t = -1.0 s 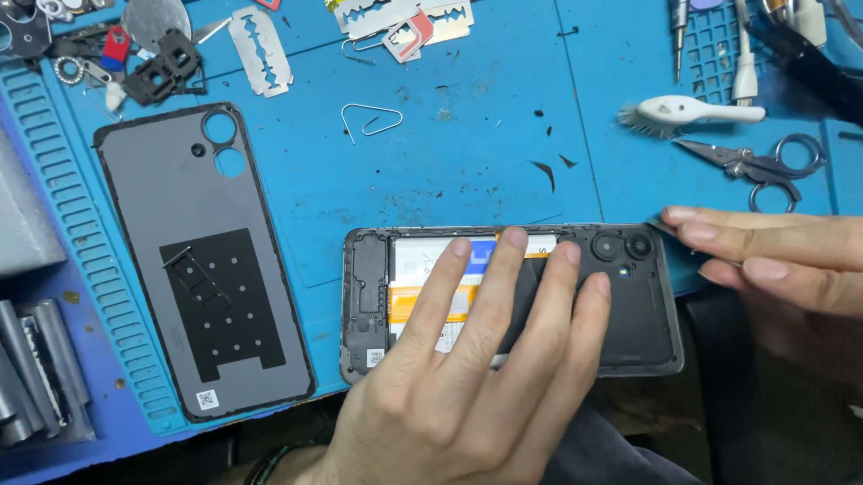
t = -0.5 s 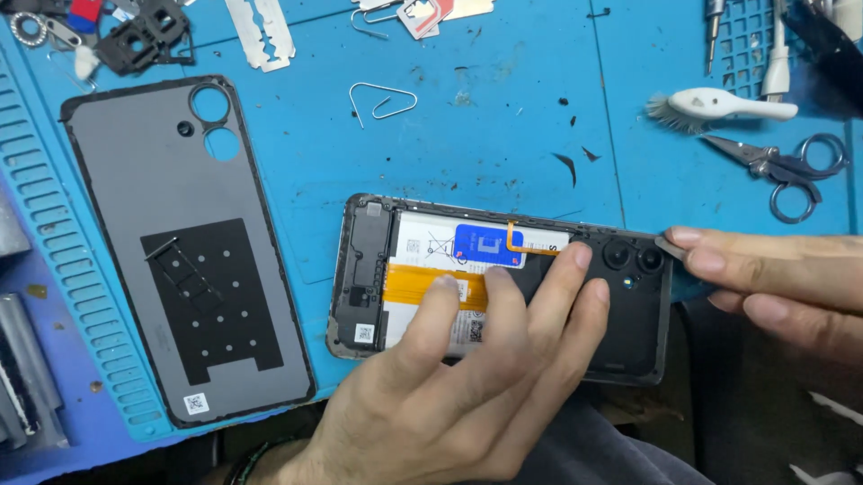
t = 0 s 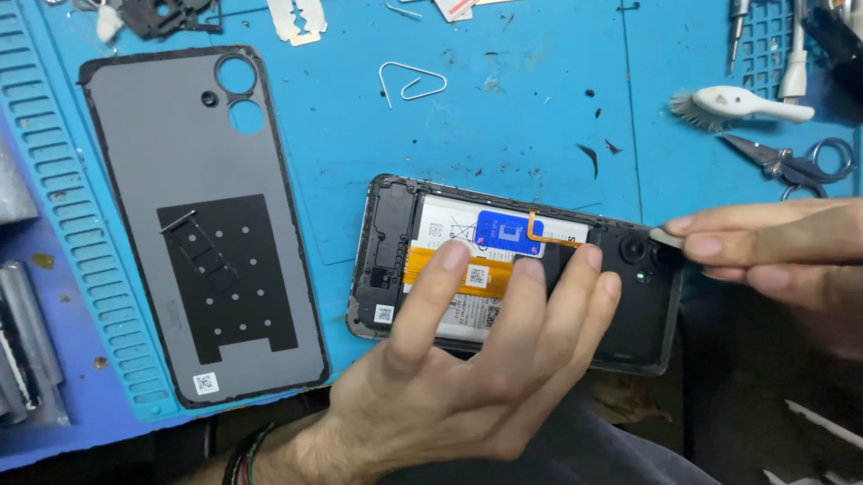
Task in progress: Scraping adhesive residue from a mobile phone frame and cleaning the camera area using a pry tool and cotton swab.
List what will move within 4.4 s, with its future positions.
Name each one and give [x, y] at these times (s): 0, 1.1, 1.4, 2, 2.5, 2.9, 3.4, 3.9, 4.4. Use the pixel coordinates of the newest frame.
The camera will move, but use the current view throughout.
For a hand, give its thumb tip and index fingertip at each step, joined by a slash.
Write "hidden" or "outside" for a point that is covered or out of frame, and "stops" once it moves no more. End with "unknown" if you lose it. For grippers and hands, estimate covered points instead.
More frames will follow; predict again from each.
small flat metal pry blade: [667, 238] [649, 238] [653, 239] [637, 236] [645, 232] [642, 226] [636, 225] [643, 228] [645, 223]
left hand: [573, 330]/[610, 272] [574, 329]/[605, 274] [574, 327]/[608, 273] [568, 327]/[607, 273] [561, 343]/[605, 276] stops
right hand: [750, 264]/[684, 239] [733, 277]/[668, 245] [739, 283]/[676, 248] [733, 258]/[680, 245] [731, 265]/[679, 241] [728, 273]/[671, 240] [725, 268]/[671, 239] [722, 265]/[678, 234] [718, 271]/[663, 233]

